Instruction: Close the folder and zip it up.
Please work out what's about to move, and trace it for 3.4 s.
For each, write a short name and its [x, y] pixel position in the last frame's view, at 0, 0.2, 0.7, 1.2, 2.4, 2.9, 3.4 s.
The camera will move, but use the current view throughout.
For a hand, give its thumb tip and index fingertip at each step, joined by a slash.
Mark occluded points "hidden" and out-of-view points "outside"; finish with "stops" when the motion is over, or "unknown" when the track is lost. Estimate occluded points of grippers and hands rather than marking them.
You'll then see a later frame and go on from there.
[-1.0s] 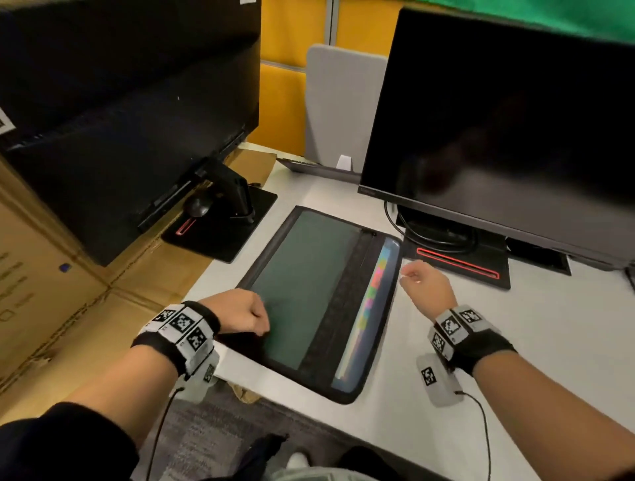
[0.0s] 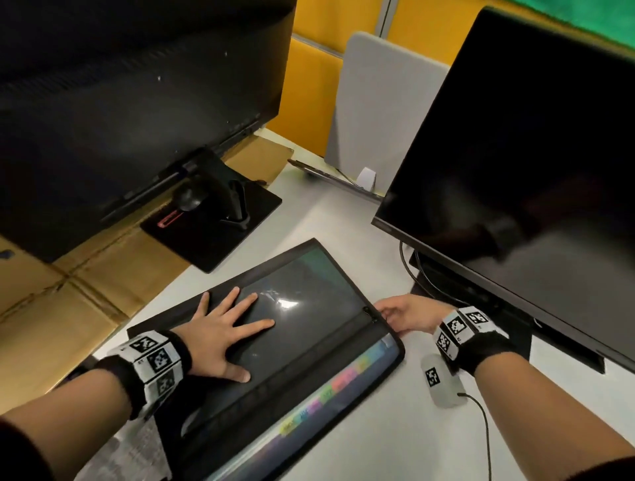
black zippered folder with colored tabs: [281, 362] [274, 361] [275, 358] [279, 353] [300, 323] [302, 324] [297, 323]
left hand: [250, 378]/[275, 319] [249, 383]/[275, 318] [254, 376]/[275, 315] [266, 370]/[284, 312] [303, 357]/[308, 317] [279, 364]/[296, 308] [255, 360]/[273, 313]
right hand: [388, 335]/[367, 322] [388, 343]/[374, 333] [404, 369]/[401, 369] [374, 397]/[372, 397] outside/[305, 475] [262, 447]/[259, 444] [226, 406]/[230, 418]

